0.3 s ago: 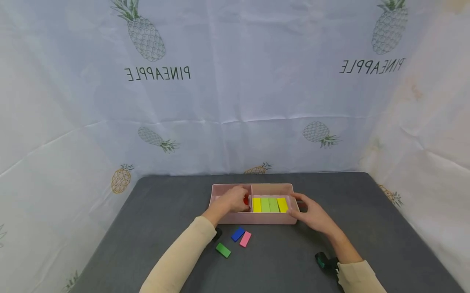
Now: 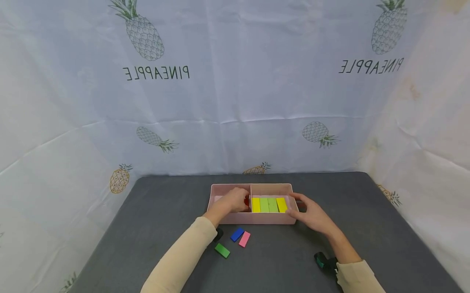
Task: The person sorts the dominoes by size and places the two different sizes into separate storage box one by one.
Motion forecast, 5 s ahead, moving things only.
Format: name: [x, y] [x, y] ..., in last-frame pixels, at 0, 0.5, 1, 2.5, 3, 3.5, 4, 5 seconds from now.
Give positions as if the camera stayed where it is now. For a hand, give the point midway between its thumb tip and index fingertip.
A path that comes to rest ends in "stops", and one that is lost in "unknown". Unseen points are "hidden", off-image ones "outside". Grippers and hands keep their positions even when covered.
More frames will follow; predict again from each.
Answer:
blue domino: [237, 234] [237, 234] [237, 234] hidden hidden [235, 240] [231, 236] [234, 211]
left hand: [250, 208] [247, 205] [247, 204] [244, 244] [239, 244] [235, 244] [235, 240] [237, 215]

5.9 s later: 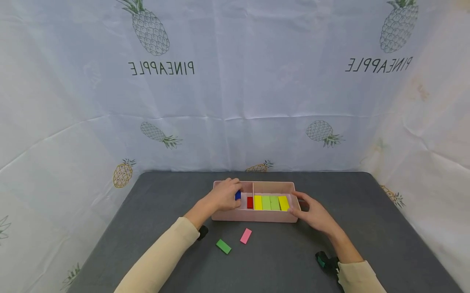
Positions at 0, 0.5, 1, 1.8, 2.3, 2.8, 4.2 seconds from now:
blue domino: [238, 195] [241, 197] [246, 200] stops
left hand: [241, 198] [244, 202] [249, 206] [244, 202] [245, 213] [245, 233] [250, 244]

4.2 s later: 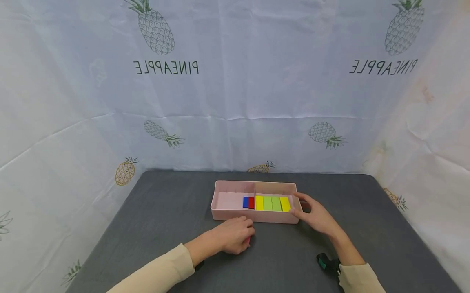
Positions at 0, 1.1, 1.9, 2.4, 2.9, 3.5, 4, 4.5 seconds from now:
pink domino: [249, 240] [245, 227] [242, 206] [241, 199] [239, 196] [242, 199] stops
left hand: [251, 245] [249, 231] [244, 210] [245, 203] [243, 200] [245, 205] [245, 207] [245, 202]

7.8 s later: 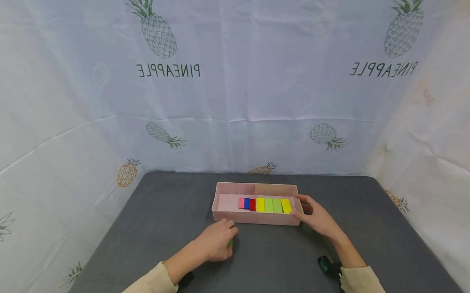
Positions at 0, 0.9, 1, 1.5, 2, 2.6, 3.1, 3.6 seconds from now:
dark green domino: [231, 243] [231, 217] [232, 214] [234, 201] [236, 196] [236, 199] stops
left hand: [234, 247] [234, 222] [235, 219] [237, 205] [238, 200] [237, 205] [240, 205] [235, 200]

